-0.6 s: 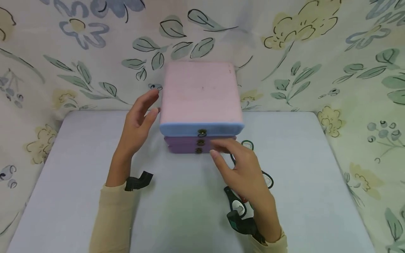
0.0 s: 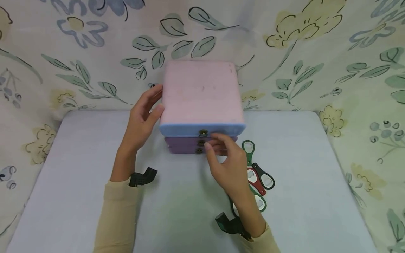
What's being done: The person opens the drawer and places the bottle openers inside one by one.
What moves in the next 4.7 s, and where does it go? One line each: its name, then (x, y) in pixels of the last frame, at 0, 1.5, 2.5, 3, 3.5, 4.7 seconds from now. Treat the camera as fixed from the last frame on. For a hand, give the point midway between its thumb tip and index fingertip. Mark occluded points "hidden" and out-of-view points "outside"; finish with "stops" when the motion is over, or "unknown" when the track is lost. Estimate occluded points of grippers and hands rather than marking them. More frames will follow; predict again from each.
blue plastic drawer: (202, 130) (203, 130) (203, 136) (204, 139) (204, 141) (203, 150)
right hand: (207, 142) (197, 139) (200, 151) (202, 160) (201, 164) (199, 185)

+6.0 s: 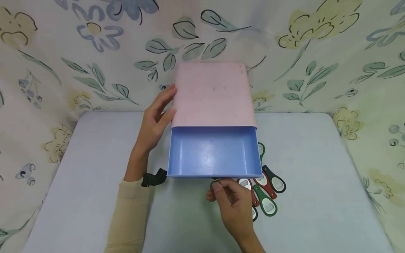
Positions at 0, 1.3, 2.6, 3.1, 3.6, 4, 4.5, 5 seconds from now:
black bottle opener: (254, 213) (254, 213) (254, 213) (246, 205) (247, 209) (244, 209) (247, 213) (245, 213)
right hand: (213, 188) (217, 197) (242, 212) (245, 213) (248, 214) stops

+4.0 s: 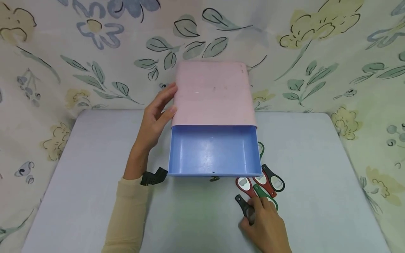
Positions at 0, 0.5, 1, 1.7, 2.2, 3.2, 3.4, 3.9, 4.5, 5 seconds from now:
black bottle opener: (246, 208) (248, 212) (247, 211) (251, 207) (259, 201) (293, 172) (293, 168) (277, 158) (250, 144) (233, 143)
right hand: (248, 214) (249, 214) (249, 215) (252, 210) (261, 202) (291, 175) (292, 170) (277, 161) (250, 147) (233, 144)

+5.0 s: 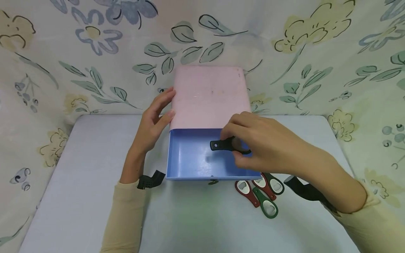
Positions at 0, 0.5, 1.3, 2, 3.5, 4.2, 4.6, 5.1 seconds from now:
black bottle opener: (230, 145) (214, 146) (206, 160) stops
right hand: (230, 147) (215, 148) (207, 149) (242, 155) (261, 186) (241, 186) (240, 185) (241, 189)

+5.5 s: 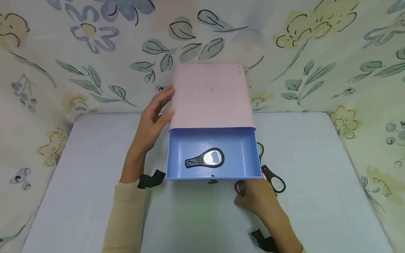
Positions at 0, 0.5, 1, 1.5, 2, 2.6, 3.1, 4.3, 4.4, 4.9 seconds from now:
red bottle opener: (242, 188) (241, 192) (242, 197) (249, 196) (257, 198) (266, 198) (276, 192) (277, 170) (276, 168) (275, 150)
right hand: (242, 187) (241, 190) (239, 196) (245, 197) (252, 199) (261, 199) (272, 193) (274, 174) (271, 171) (268, 155)

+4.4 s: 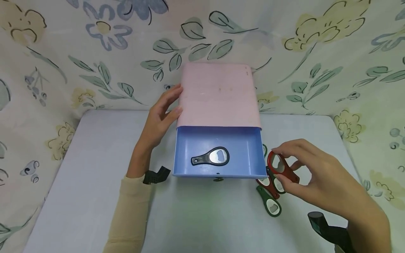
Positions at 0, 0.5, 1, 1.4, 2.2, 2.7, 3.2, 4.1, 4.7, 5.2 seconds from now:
red bottle opener: (282, 167) (282, 150) (265, 143) (248, 140) (223, 145) (213, 150) stops
right hand: (277, 171) (275, 155) (258, 147) (242, 142) (215, 149) (210, 148) (214, 154) (232, 199) (217, 202) (215, 194)

